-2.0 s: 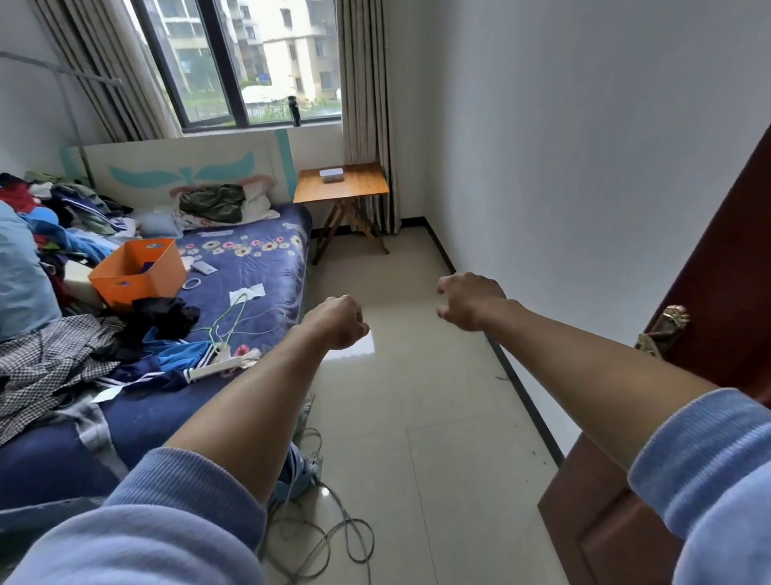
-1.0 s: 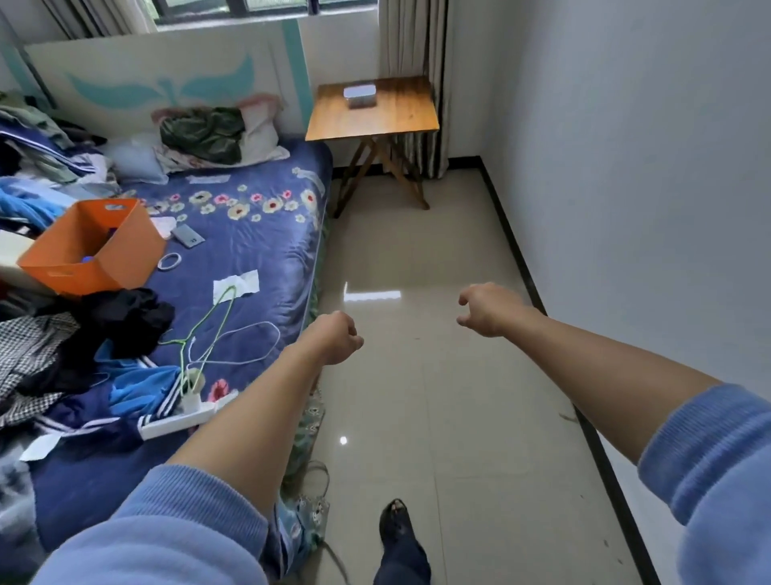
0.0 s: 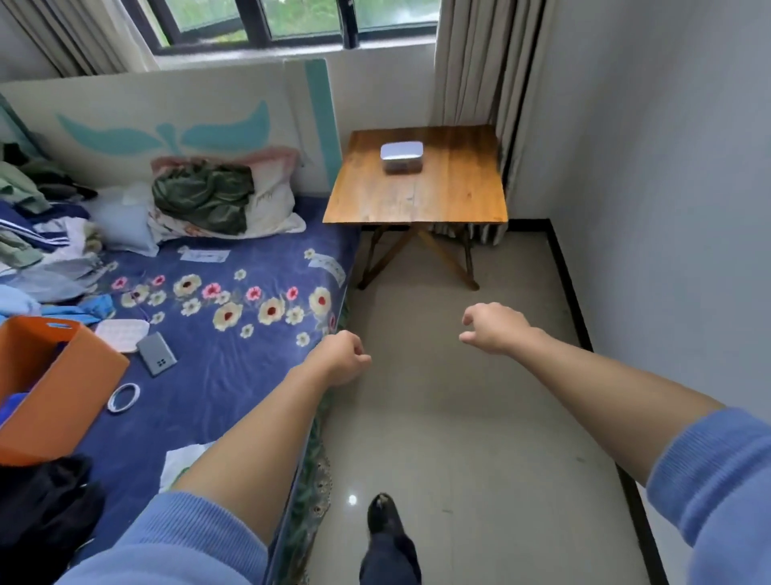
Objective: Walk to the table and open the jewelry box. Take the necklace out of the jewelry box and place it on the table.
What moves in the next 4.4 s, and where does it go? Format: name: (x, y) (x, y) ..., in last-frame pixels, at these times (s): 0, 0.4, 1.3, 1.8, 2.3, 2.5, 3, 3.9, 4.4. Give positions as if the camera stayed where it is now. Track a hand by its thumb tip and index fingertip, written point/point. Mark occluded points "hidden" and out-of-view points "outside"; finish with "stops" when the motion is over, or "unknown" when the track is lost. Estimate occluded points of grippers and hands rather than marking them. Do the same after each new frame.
left hand: (368, 356)/(363, 364) (351, 241)/(347, 246) (375, 159)/(372, 163) (377, 147)/(377, 152) (382, 155)/(384, 157) (380, 152)/(383, 152) (376, 150)/(376, 157) (381, 160)/(384, 171) (381, 162)/(382, 173)
right hand: (462, 334)/(464, 322) (420, 228)/(422, 225) (416, 148)/(421, 150) (415, 143)/(421, 145) (414, 151)/(419, 152) (417, 149)/(417, 147) (414, 116)/(416, 120) (416, 148)/(415, 152) (419, 152)/(418, 155)

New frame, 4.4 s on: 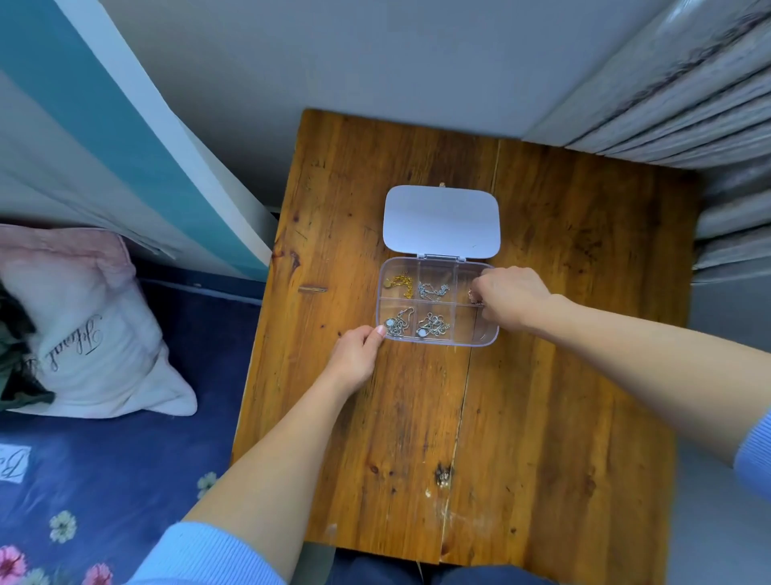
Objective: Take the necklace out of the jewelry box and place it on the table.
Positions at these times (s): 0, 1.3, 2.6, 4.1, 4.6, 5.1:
thin necklace with flower pendant: (473, 296) (475, 306) (494, 300) (343, 406) (292, 403) (294, 410)
left hand: (380, 323)/(380, 344) (381, 323)/(381, 345) (378, 320)/(370, 323) (318, 324)/(324, 328) (300, 329)/(308, 330) (355, 305)/(349, 308)
right hand: (491, 299)/(485, 299) (481, 308)/(479, 306) (514, 295)/(514, 295) (361, 470)/(367, 475) (278, 455)/(290, 473) (415, 378)/(416, 375)

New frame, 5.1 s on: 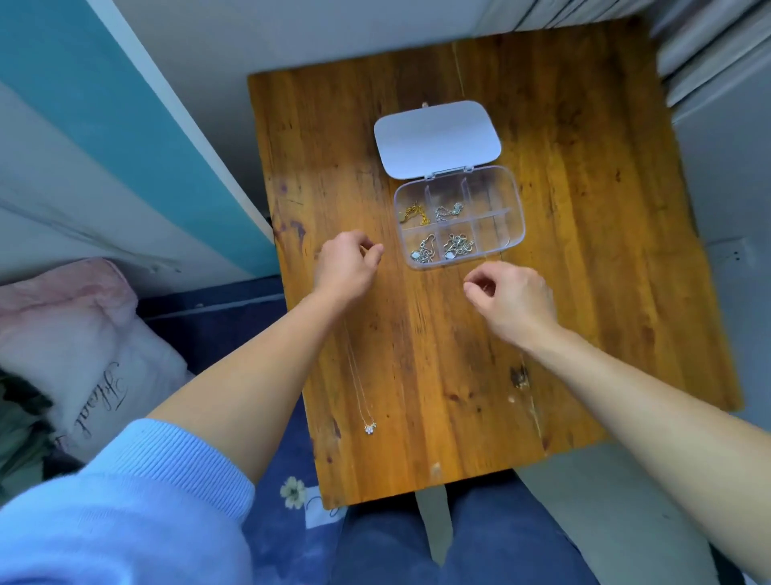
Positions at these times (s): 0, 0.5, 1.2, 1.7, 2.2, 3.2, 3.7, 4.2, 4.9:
silver necklace with oval gem pendant: (458, 246) (461, 246) (466, 245) (530, 267) (520, 273) (392, 348) (408, 355) stops
left hand: (381, 242)/(374, 250) (399, 222)/(398, 240) (422, 236)/(421, 232) (499, 248)/(501, 238) (490, 246)/(478, 265) (369, 266)/(373, 262) (384, 235)/(376, 241) (403, 225)/(400, 240) (403, 225)/(401, 242)
right hand: (467, 285)/(465, 285) (451, 265)/(451, 257) (509, 254)/(512, 252) (553, 291)/(547, 284) (551, 299)/(541, 300) (406, 422)/(410, 426) (474, 295)/(470, 295) (447, 210)/(432, 205) (459, 224)/(453, 220)

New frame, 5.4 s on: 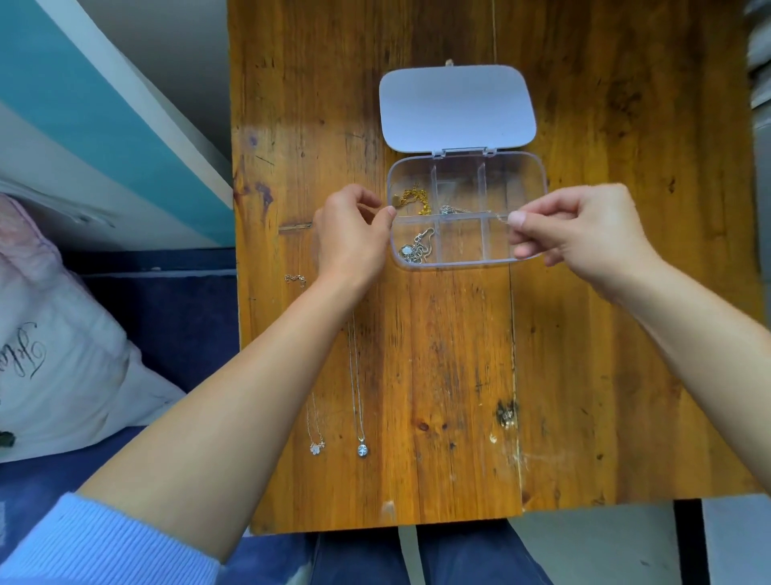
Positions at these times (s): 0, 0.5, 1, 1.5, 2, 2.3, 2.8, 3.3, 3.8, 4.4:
silver necklace with small charm pendant: (470, 213) (525, 281) (535, 283) (418, 339) (405, 367) stops
silver necklace with round disc pendant: (418, 246) (418, 246) (418, 246) (418, 246) (418, 246) (418, 246) (407, 251) (416, 255) (428, 259) (489, 296)
left hand: (391, 203)/(384, 209) (507, 261)/(521, 245) (526, 240)/(498, 258) (370, 262)/(368, 268) (397, 280)/(401, 275) (393, 268)/(382, 262) (392, 171)/(380, 193) (390, 172)/(382, 194) (389, 170)/(381, 184) (471, 263)/(468, 255)
right hand: (511, 215)/(513, 219) (539, 326)/(538, 319) (558, 327)/(556, 322) (465, 413)/(468, 405) (408, 453)/(414, 455) (416, 441)/(425, 443) (400, 271)/(405, 253) (399, 267)/(401, 256) (454, 259)/(458, 255) (515, 310)/(518, 301)

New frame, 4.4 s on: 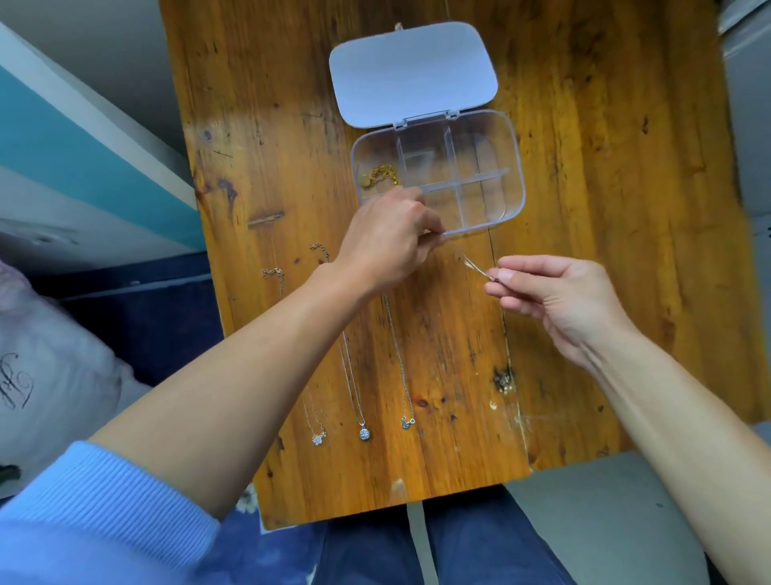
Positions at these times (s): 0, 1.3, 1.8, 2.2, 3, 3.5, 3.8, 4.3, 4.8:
silver necklace with round disc pendant: (470, 263) (439, 343) stops
gold necklace: (381, 176) (381, 176) (381, 176) (368, 178) (408, 177) (471, 213) (476, 190) (487, 275) (514, 330)
left hand: (447, 231)/(444, 224) (412, 264)/(418, 269) (391, 241)/(379, 249) (362, 228)/(360, 234) (345, 189)/(349, 184) (446, 205)/(439, 207) (423, 156)/(419, 195) (428, 205)/(437, 219) (452, 255)/(462, 262)
right hand: (498, 273)/(499, 264) (446, 418)/(455, 427) (470, 344)/(479, 354) (368, 170)/(364, 164) (459, 183)/(457, 174) (505, 215)/(505, 207) (540, 223)/(531, 212) (526, 339)/(525, 334) (499, 407)/(504, 413)

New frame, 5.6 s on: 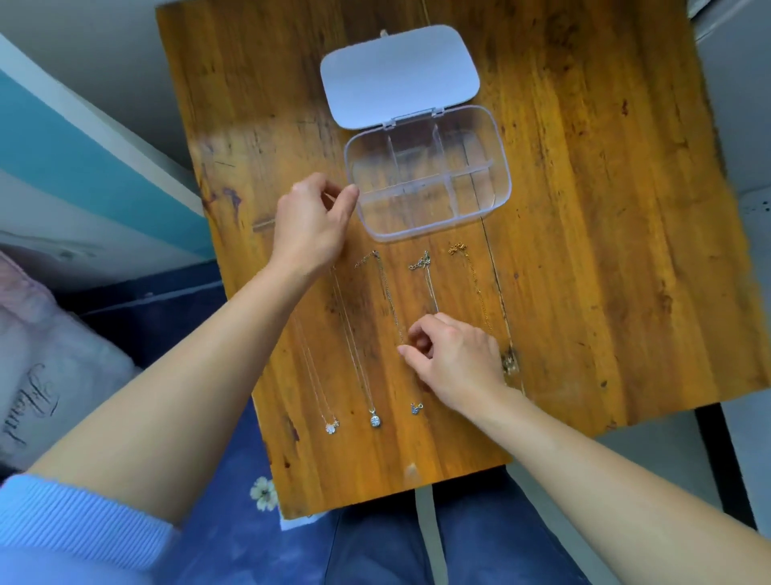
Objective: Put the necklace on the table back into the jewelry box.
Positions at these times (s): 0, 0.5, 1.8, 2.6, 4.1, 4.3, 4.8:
thin necklace with flower pendant: (313, 372) (313, 372) (313, 372) (287, 358) (376, 214) (378, 224) (378, 224)
silver necklace with small charm pendant: (395, 322) (393, 304) (452, 145) stops
silver necklace with round disc pendant: (431, 292) (431, 292) (431, 292) (431, 292) (431, 292) (431, 292) (438, 318)
left hand: (352, 183)/(345, 202) (356, 175)/(350, 200) (356, 175)/(355, 202) (309, 349)/(307, 361) (381, 198)/(375, 202) (362, 201)/(352, 200) (365, 203)/(356, 218)
right hand: (398, 342)/(408, 332) (405, 315)/(413, 325) (454, 114)/(448, 118) (396, 295)/(392, 295) (473, 216)/(466, 216) (434, 322)/(447, 312) (448, 313)/(448, 325)

